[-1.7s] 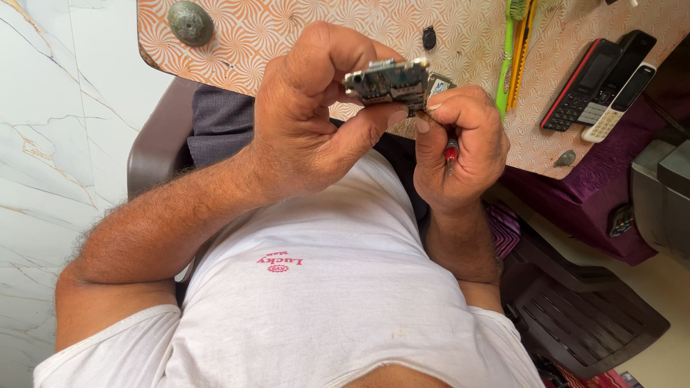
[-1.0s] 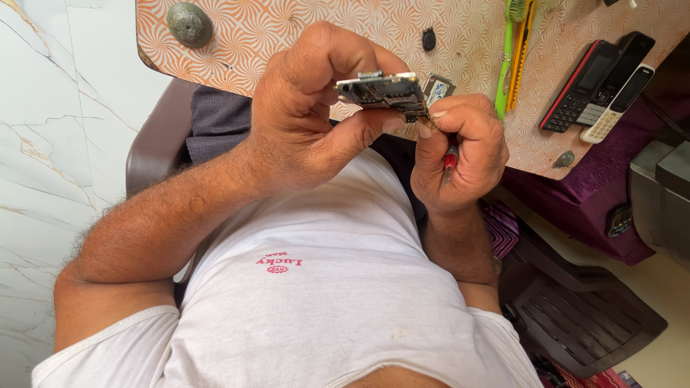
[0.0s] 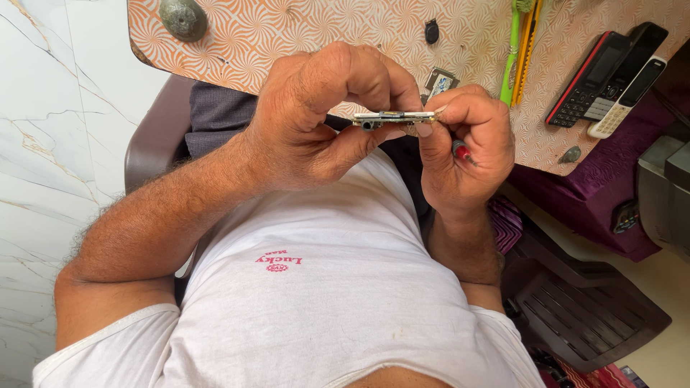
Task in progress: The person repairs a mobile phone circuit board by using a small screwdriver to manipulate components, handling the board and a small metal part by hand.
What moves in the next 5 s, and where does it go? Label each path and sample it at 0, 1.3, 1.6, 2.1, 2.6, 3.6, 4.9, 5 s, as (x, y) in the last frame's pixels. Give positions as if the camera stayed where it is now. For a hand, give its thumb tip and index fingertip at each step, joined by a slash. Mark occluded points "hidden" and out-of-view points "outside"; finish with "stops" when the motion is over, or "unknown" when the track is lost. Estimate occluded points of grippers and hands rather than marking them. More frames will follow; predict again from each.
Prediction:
green phone circuit board: (394, 119) (380, 54) (378, 54) (377, 56) (382, 46) (391, 50) (402, 60) (403, 61)
small red screwdriver: (461, 152) (465, 122) (463, 121) (467, 124) (448, 136) (424, 110) (480, 129) (482, 125)
small metal plate with white label: (440, 84) (440, 84) (440, 84) (440, 84) (440, 84) (440, 84) (440, 84) (445, 99)
left hand: (406, 120)/(380, 99) (387, 80)/(375, 27) (386, 76)/(374, 21) (379, 67)/(373, 15) (390, 73)/(372, 40) (397, 77)/(375, 55) (398, 57)/(394, 32) (398, 58)/(392, 35)
right hand: (423, 118)/(444, 111) (419, 109)/(418, 97) (417, 109)/(418, 96) (417, 106)/(427, 95) (413, 91)/(424, 95) (408, 79)/(425, 81) (440, 119)/(465, 87) (441, 119)/(465, 88)

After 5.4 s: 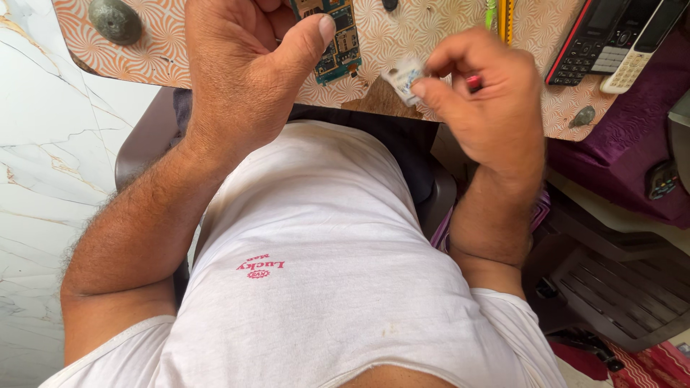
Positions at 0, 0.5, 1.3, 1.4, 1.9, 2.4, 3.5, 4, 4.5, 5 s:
green phone circuit board: (331, 26) (319, 23) (314, 10) (315, 11) (315, 13) (320, 17) (321, 20) (322, 15) (324, 19) (330, 21)
small red screwdriver: (473, 82) (493, 86) (500, 92) (500, 92) (503, 114) (466, 162) (467, 106) (427, 88) (493, 87) (472, 63)
small metal plate with white label: (405, 80) (409, 77) (416, 58) (417, 58) (438, 43) (454, 56) (394, 69) stops
left hand: (325, 21)/outside (326, 37)/outside (321, 37)/(291, 1) (322, 37)/(292, 2) (322, 38)/(294, 3) (323, 37)/outside (322, 34)/outside (323, 27)/outside (327, 34)/outside (336, 36)/outside
right hand: (414, 82)/(435, 62) (424, 82)/(451, 40) (433, 71)/(459, 31) (434, 69)/(459, 38) (438, 73)/(467, 62) (445, 80)/(459, 90) (407, 84)/(435, 62) (370, 79)/(369, 51) (436, 63)/(448, 47) (444, 35)/(455, 30)

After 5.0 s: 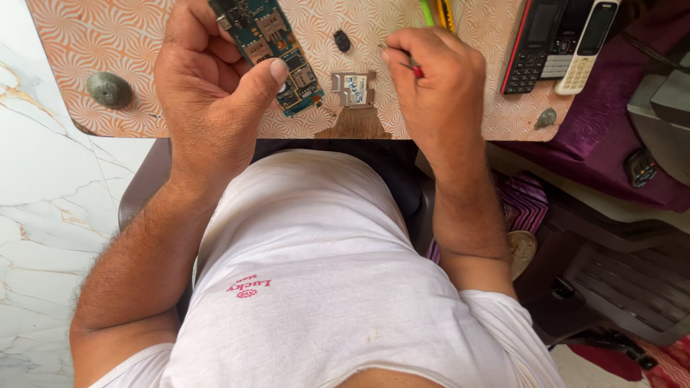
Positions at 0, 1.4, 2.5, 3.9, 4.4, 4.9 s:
green phone circuit board: (270, 52) (290, 25) (282, 40) (274, 67) (270, 63) (273, 60)
small red screwdriver: (415, 70) (360, 111) (402, 86) (441, 96) (376, 145) (350, 130)
left hand: (278, 64)/(243, 31) (282, 20)/(274, 3) (260, 49)/(278, 5) (248, 97)/(280, 16) (265, 103)/(266, 26) (290, 103)/(259, 30)
right hand: (386, 50)/(394, 44) (327, 81)/(336, 79) (357, 77)/(363, 68) (400, 80)/(403, 66) (336, 102)/(346, 97) (303, 92)/(314, 85)

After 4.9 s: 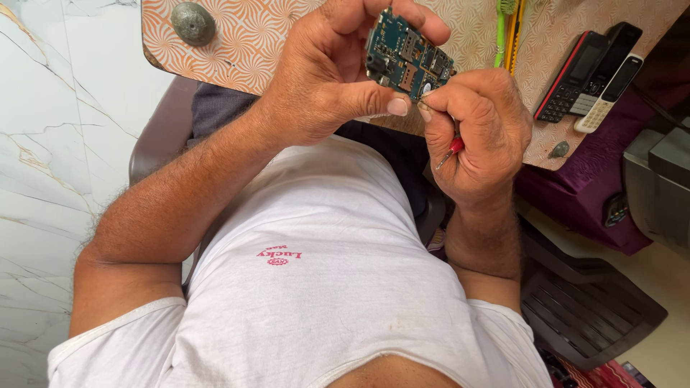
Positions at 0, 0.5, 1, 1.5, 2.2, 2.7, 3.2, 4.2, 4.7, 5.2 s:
small red screwdriver: (456, 145) (449, 141) (445, 143) (451, 143) (443, 155) (455, 149) (456, 149) (456, 148) (453, 147) (457, 139)

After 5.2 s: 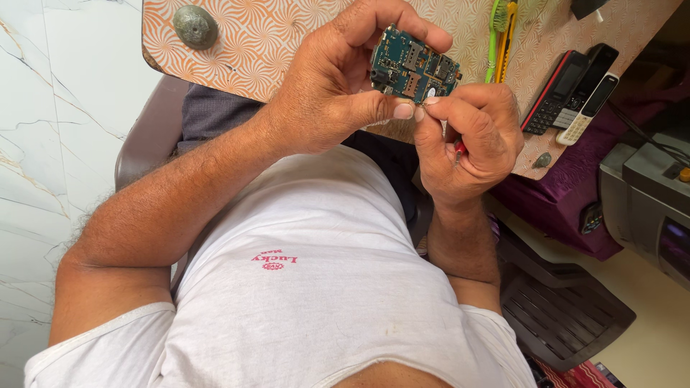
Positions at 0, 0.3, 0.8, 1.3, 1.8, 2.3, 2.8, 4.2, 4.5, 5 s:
small red screwdriver: (460, 148) (463, 146) (465, 146) (460, 144) (455, 144) (452, 153) (445, 157) (463, 152) (468, 147) (468, 141)
right hand: (417, 105)/(431, 107) (419, 109)/(432, 107) (419, 107)/(431, 106) (415, 103)/(428, 97) (412, 98)/(425, 93) (411, 102)/(427, 96) (413, 97)/(427, 92) (413, 101)/(431, 98) stops

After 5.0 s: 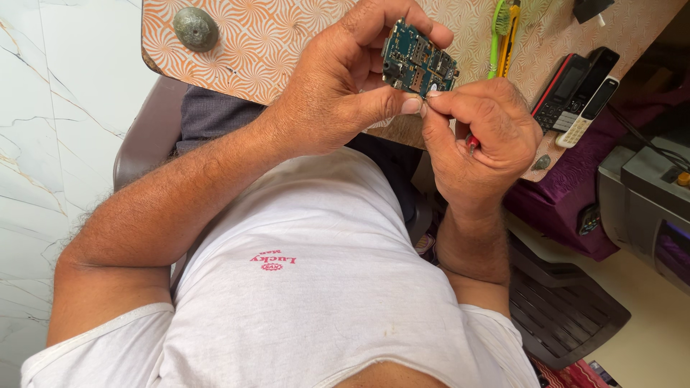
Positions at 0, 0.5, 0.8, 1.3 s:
green phone circuit board: (418, 63) (397, 34) (382, 24) (377, 33)
small red screwdriver: (472, 141) (441, 101) (429, 85) (487, 87)
left hand: (414, 109)/(423, 35) (389, 56)/(382, 32) (374, 26)/(348, 12) (366, 33)/(346, 14)
right hand: (423, 98)/(435, 100) (406, 75)/(410, 74) (396, 66)/(398, 65) (427, 76)/(439, 71)

